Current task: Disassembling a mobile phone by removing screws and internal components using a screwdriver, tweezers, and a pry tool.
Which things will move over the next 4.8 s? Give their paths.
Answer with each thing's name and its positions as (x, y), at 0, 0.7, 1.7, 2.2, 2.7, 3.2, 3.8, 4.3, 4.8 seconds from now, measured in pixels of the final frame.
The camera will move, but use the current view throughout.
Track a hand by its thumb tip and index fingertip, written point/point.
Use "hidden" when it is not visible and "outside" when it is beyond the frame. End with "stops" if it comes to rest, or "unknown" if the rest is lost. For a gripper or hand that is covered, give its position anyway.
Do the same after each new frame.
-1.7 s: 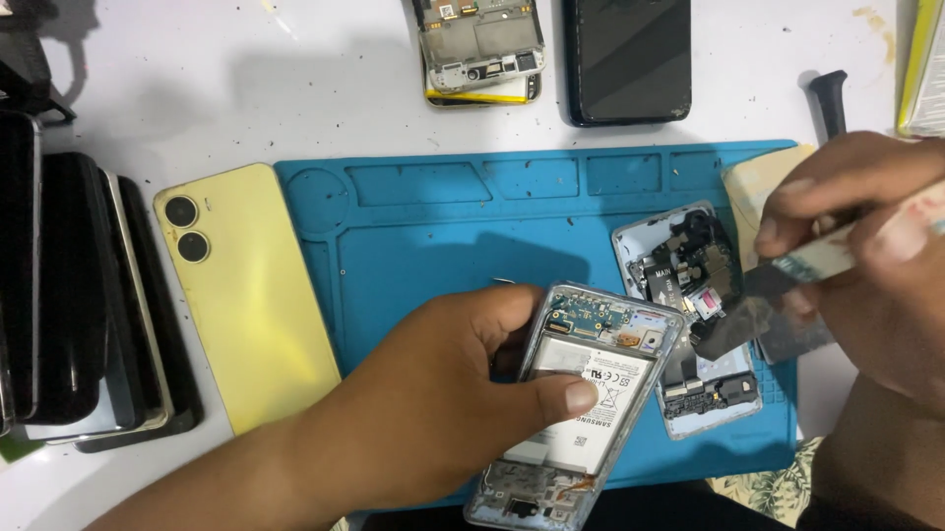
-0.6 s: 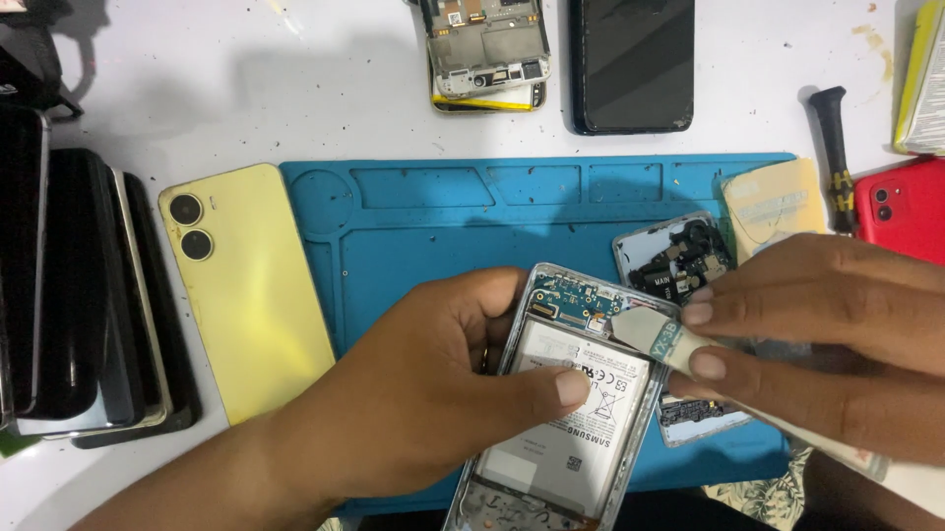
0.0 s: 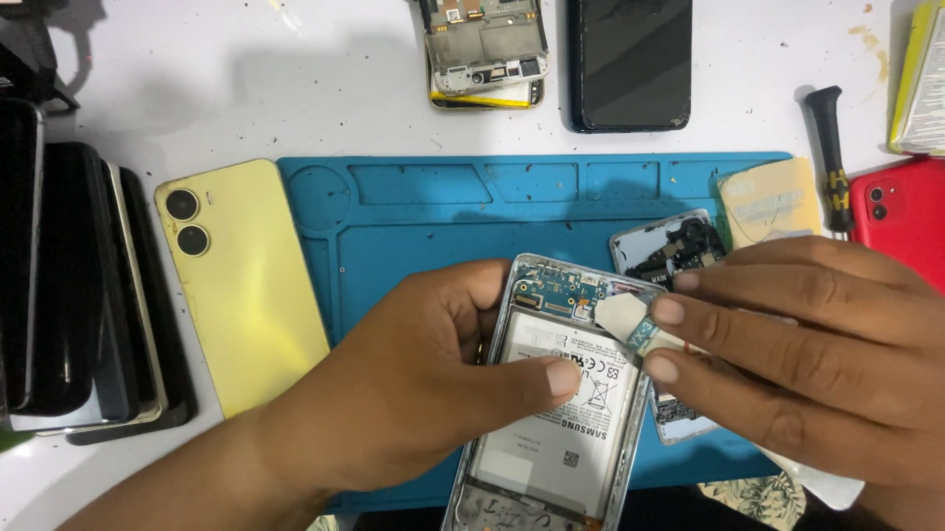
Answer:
opened Samsung phone with white battery: (555, 401) (553, 405) (561, 412) (552, 429) (558, 430) (557, 423) (512, 360) (507, 357) (506, 302)
flat metal pry tool with labeled handle: (701, 376) (690, 378) (715, 398) (720, 468) (738, 485) (733, 463) (765, 487) (730, 491) (688, 496)
small blue-green circuit board: (563, 288) (568, 298) (571, 307) (574, 327) (577, 340) (620, 340) (658, 371) (660, 404) (614, 389)
left hand: (576, 373)/(598, 325) (543, 292)/(527, 349) (565, 330)/(540, 367) (585, 352)/(521, 384) (582, 363)/(551, 393) (578, 354)/(539, 388) (513, 287)/(520, 260) (501, 294)/(484, 230) (578, 383)/(586, 379)
right hand: (671, 399)/(653, 368) (659, 378)/(635, 360) (659, 397)/(657, 365) (657, 390)/(604, 356) (639, 385)/(608, 372) (685, 390)/(661, 360) (722, 442)/(678, 389) (692, 444)/(680, 416) (678, 424)/(624, 395)

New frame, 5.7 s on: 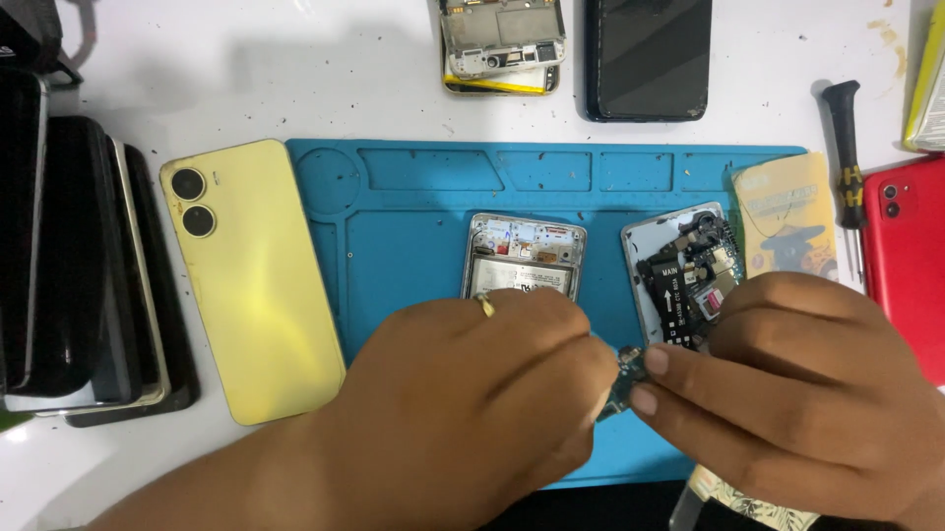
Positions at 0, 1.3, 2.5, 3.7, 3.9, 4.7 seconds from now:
opened Samsung phone with white battery: (520, 285) (520, 285) (520, 285) (586, 394) (610, 475) (618, 340)
flat metal pry tool with labeled handle: (700, 490) (767, 332) outside outside outside outside
small blue-green circuit board: (623, 382) hidden (702, 330) stops
left hand: (564, 376)/(591, 376) (471, 224)/(461, 198) (496, 245)/(471, 250) (550, 410)/(595, 345) (563, 498)/(633, 460) (589, 350)/(610, 256)
right hand: (670, 395)/(634, 390) (775, 329)/(707, 308) (863, 124)/(882, 211) (812, 391)/(897, 436) (729, 437)/(788, 463) (692, 442)/(771, 456)

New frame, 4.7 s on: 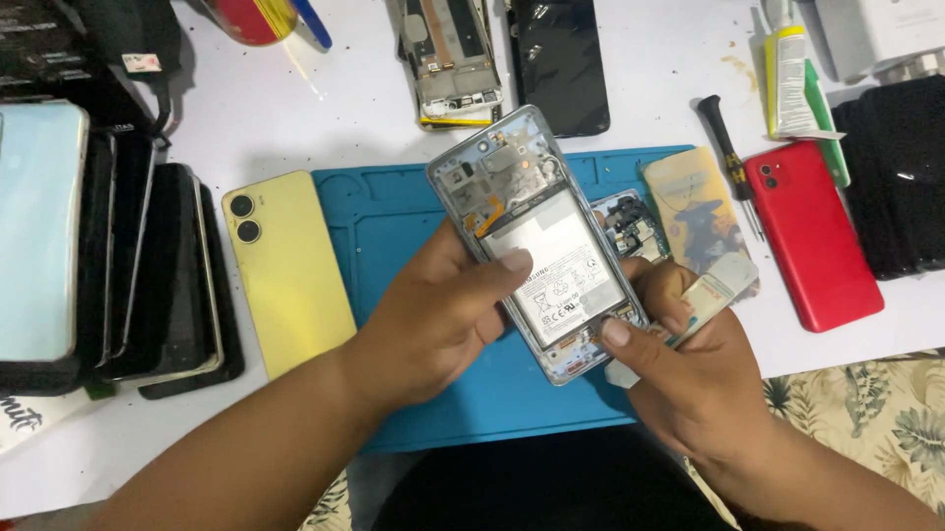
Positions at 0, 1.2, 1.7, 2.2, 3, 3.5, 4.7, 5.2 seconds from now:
opened Samsung phone with white battery: (537, 245) (492, 217) (478, 206) (463, 197) stops
flat metal pry tool with labeled handle: (691, 313) (734, 180) (729, 219) stops
light blue back cover holding phone parts: (632, 239) (632, 239) (626, 266) (615, 263) (605, 269) (602, 265) (680, 95) (652, 88)
left hand: (523, 260)/(539, 209) (479, 218)/(478, 168) (464, 206)/(459, 161) (445, 200)/(443, 153) (447, 200)/(449, 151) (447, 199)/(445, 154) (448, 198)/(449, 148) (448, 200)/(454, 147)
right hand: (611, 329)/(666, 330) (710, 231)/(700, 192) (590, 300)/(650, 197) (590, 286)/(653, 197) (578, 291)/(634, 197) (570, 290)/(616, 206) (639, 57)/outside (616, 42)/(639, 3)

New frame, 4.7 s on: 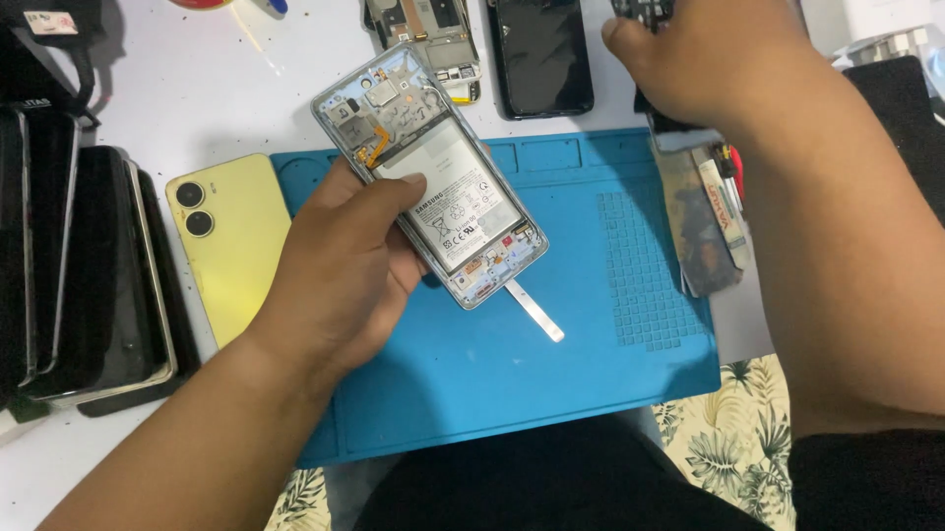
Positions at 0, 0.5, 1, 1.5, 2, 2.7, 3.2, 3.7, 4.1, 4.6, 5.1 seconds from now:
opened Samsung phone with white battery: (430, 176) (427, 180) (426, 184) (445, 193) (499, 216) (645, 1) (626, 4) (640, 4) outside (624, 5) (647, 37)
light blue back cover holding phone parts: (657, 66) (631, 62) (623, 62) (614, 62) stops
silver tweezers: (526, 302) (526, 302) (526, 302) (526, 302) (526, 302) (526, 302) (526, 302) (526, 302) (526, 302) (526, 302) (545, 291)
black smartphone: (905, 118) (905, 118) (905, 118) (905, 118) (905, 118) (905, 118) (905, 118) (905, 118) (905, 118) (905, 118) (933, 103)
left hand: (415, 180)/(414, 125) (414, 182)/(419, 124) (414, 183)/(419, 127) (427, 192)/(434, 142) (480, 210)/(479, 149) (451, 201)/(465, 162) (449, 195)/(464, 161) (449, 195)/(462, 159) (449, 195)/(465, 162) (452, 192)/(469, 162) (500, 305)/(514, 276)
right hand: (614, 27)/outside (590, 11)/outside unknown

